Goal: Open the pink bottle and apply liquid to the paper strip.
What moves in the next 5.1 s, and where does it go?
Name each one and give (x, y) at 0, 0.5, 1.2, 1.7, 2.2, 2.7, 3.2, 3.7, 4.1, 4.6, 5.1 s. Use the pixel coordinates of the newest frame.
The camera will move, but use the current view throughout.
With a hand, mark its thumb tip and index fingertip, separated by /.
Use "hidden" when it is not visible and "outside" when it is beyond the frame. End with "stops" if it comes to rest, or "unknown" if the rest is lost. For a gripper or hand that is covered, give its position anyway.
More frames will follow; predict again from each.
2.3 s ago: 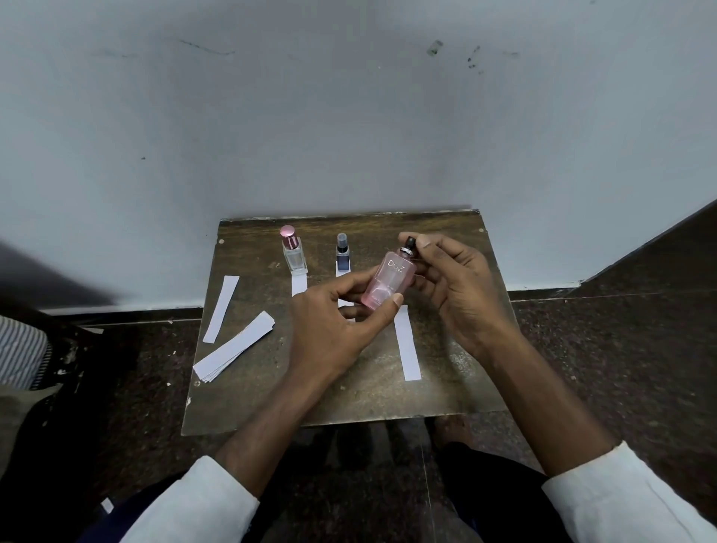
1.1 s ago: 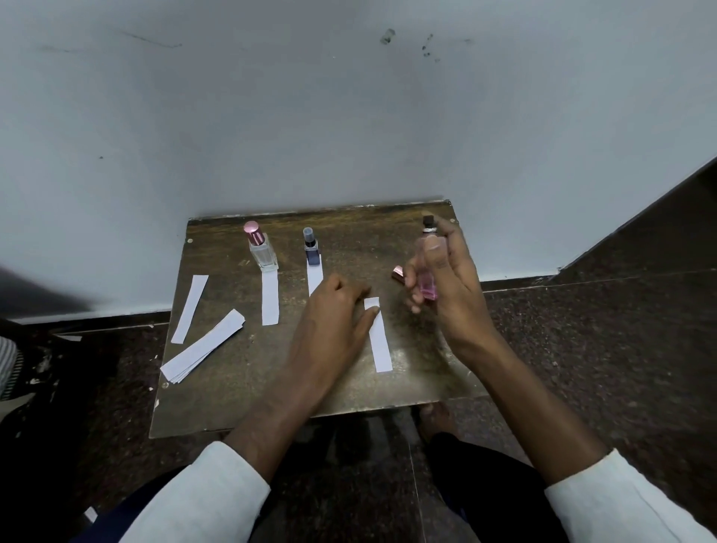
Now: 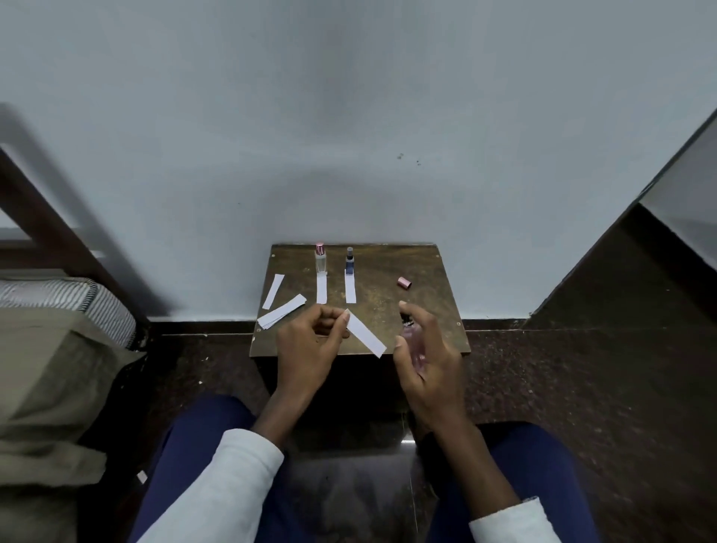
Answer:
pink perfume bottle: (413, 341) (385, 373) (383, 373) (388, 378) (404, 376) (415, 375) (417, 373) (416, 352) (413, 338) (400, 304) (390, 267)
white paper strip: (365, 335) (343, 369) (335, 364) (327, 359) (320, 353) (327, 348) (330, 350) (336, 352) (349, 352) (359, 331) (365, 328)
left hand: (347, 313)/(344, 314) (320, 345)/(318, 344) (316, 337)/(313, 340) (318, 338)/(315, 341) (311, 333)/(309, 336) (312, 329)/(309, 332) (318, 334)/(315, 336) (329, 339)/(325, 338) (344, 341)/(342, 340) (355, 325)/(355, 327) (359, 320)/(360, 322)
right hand: (401, 338)/(403, 304) (372, 373)/(371, 339) (371, 365)/(368, 339) (374, 368)/(373, 338) (391, 363)/(390, 340) (402, 358)/(404, 334) (405, 357)/(407, 334) (399, 354)/(417, 336) (400, 336)/(405, 319) (398, 304)/(405, 286) (392, 267)/(396, 249)

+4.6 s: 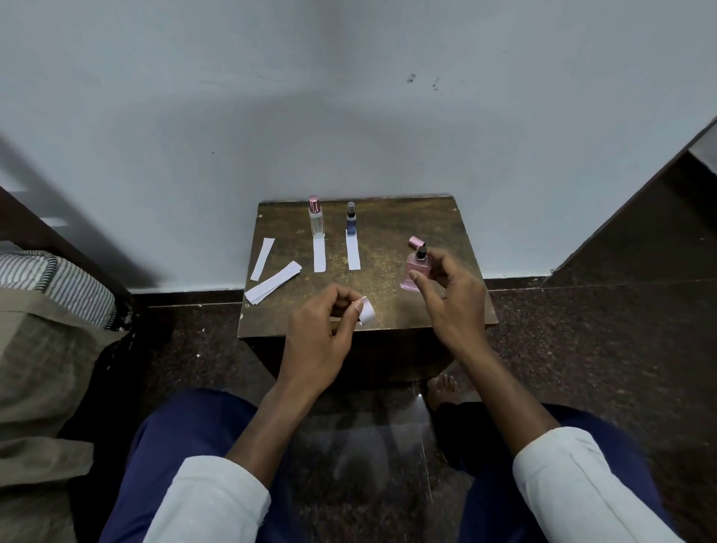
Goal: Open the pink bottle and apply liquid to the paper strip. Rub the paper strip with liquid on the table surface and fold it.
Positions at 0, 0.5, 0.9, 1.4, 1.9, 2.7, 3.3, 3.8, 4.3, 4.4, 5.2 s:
pink perfume bottle: (416, 271) (401, 224) (393, 214) stops
white paper strip: (366, 310) (373, 307) (371, 298) (368, 297) (372, 310) (387, 358) (384, 377) (377, 375) (461, 271) outside (406, 365)
left hand: (361, 302)/(361, 303) (365, 293)/(366, 295) (365, 284)/(365, 285) (363, 283)/(362, 285) (370, 296)/(367, 293) (368, 379)/(372, 374) (364, 394)/(366, 395) (351, 378)/(356, 379) (329, 366)/(335, 360) (324, 371)/(332, 359) (322, 390)/(312, 347)
right hand: (413, 272)/(422, 248) (403, 225)/(409, 202) (395, 214)/(399, 198) (396, 215)/(400, 199) (379, 283)/(374, 290) (403, 334)/(405, 329) (404, 352)/(402, 350) (402, 361)/(400, 355) (514, 277)/(494, 279) (624, 286)/(585, 267) (434, 366)/(424, 362)

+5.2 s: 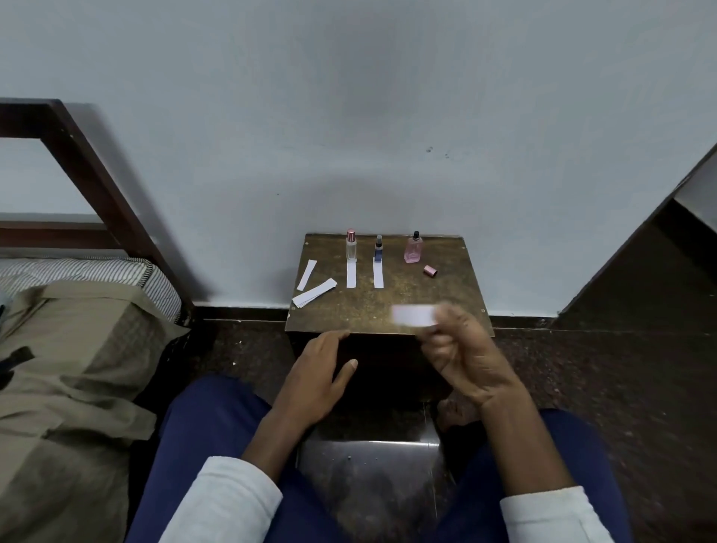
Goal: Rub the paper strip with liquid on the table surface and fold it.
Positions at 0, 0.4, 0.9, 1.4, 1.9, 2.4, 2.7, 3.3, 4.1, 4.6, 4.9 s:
white paper strip: (413, 316) (393, 343) (416, 313) (444, 294) (489, 278) (443, 279) (408, 331) (420, 340) (410, 338) (372, 352) (383, 340)
left hand: (352, 361)/(347, 331) (365, 358)/(351, 315) (385, 347)/(355, 294) (380, 342)/(349, 292) (386, 345)/(350, 288) (388, 346)/(352, 285) (389, 345)/(354, 285) (395, 349)/(363, 285) (381, 342)/(383, 316) (388, 350)/(389, 338) (384, 333)/(382, 331)
right hand: (430, 316)/(425, 316) (409, 341)/(413, 342) (435, 318)/(433, 320) (462, 304)/(451, 304) (461, 297)/(454, 293) (447, 298)/(453, 300) (418, 332)/(422, 334) (423, 336)/(429, 340) (414, 348)/(412, 346) (388, 349)/(397, 338) (409, 326)/(409, 321)

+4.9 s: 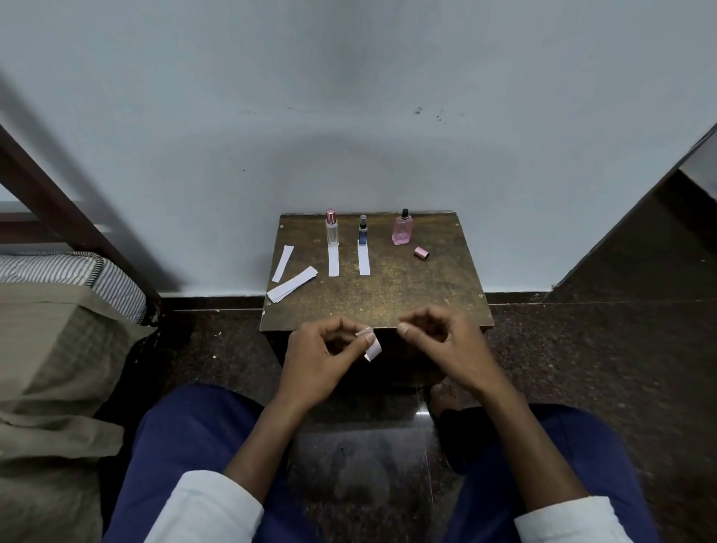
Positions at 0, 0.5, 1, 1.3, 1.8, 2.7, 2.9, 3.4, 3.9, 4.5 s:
white paper strip: (371, 345) (377, 351) (368, 347) (368, 343) (376, 344) (324, 329) (347, 365) (376, 331) (336, 349) (375, 334)
left hand: (371, 337)/(369, 334) (367, 334)/(371, 335) (348, 322)/(351, 321) (343, 320)/(345, 318) (347, 335)/(348, 333) (337, 324)/(346, 313) (349, 361)/(346, 359) (352, 334)/(358, 328) (371, 355)/(376, 350) (371, 340)/(366, 339)
right hand: (401, 327)/(401, 320) (383, 354)/(384, 356) (380, 354)/(377, 354) (390, 354)/(387, 350) (402, 344)/(403, 341) (425, 327)/(425, 332) (421, 334)/(423, 340) stops

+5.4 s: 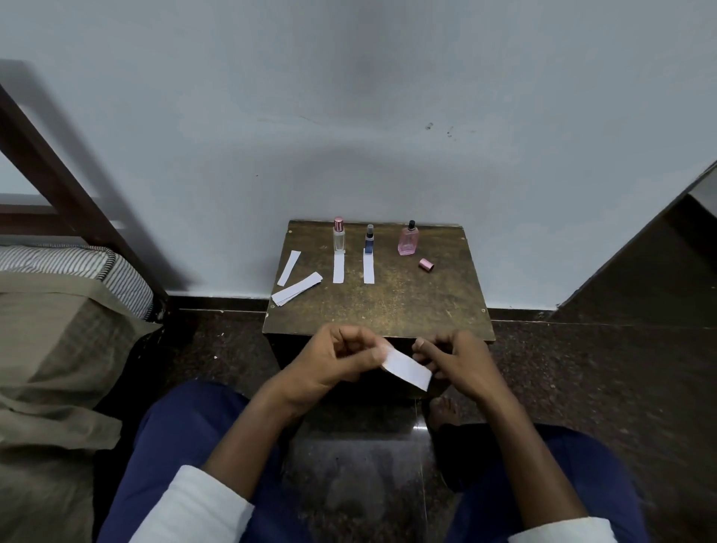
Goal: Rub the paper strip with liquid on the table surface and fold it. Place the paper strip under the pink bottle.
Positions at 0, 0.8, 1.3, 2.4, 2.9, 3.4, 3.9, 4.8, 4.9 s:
metallic pink bottle cap: (426, 264) (426, 264) (426, 264) (425, 253) (438, 215) (410, 211) (411, 214) stops
white paper strip: (406, 367) (384, 367) (384, 329) (409, 285) (408, 285) (408, 285) (408, 285) (405, 283) (403, 280)
left hand: (388, 353)/(391, 354) (375, 353)/(375, 351) (370, 309)/(373, 307) (409, 263)/(407, 259) (407, 249)/(401, 241) (407, 236)/(405, 225) (406, 238)/(405, 225) (405, 262)/(402, 257) (401, 260)/(398, 257)
right hand: (418, 341)/(415, 351) (390, 338)/(375, 365) (395, 323)/(377, 349) (424, 261)/(425, 258) (438, 222)/(442, 216) (413, 220)/(415, 214) (411, 224)/(416, 220) (413, 232)/(416, 221) (414, 229)/(418, 217)

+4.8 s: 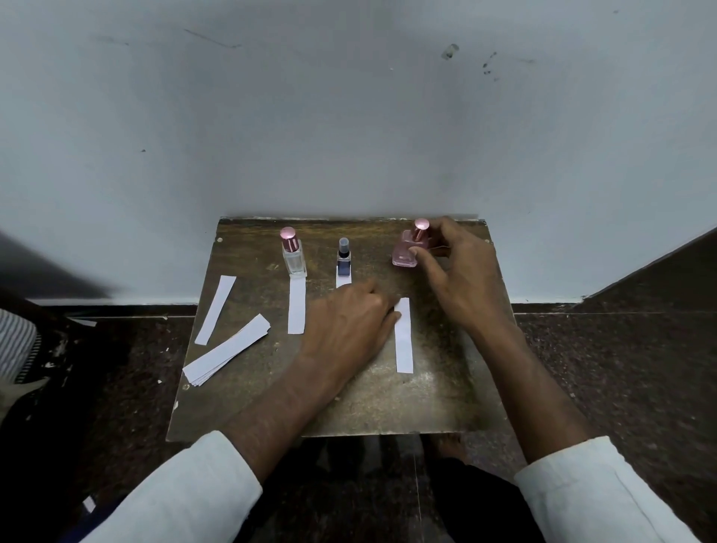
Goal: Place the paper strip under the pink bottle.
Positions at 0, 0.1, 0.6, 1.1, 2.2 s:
metallic pink bottle cap: (420, 230) (423, 225) (423, 225) (422, 224) (405, 235)
white paper strip: (403, 335) (399, 328) (395, 300) stops
left hand: (403, 301)/(397, 287) (396, 296)/(390, 284) (387, 280)/(381, 267) (388, 275)/(377, 270) (394, 289)/(378, 283)
right hand: (415, 250)/(419, 228) (418, 244)/(423, 222) (418, 244)/(422, 223) (421, 246)/(421, 223) (404, 256)/(404, 234)

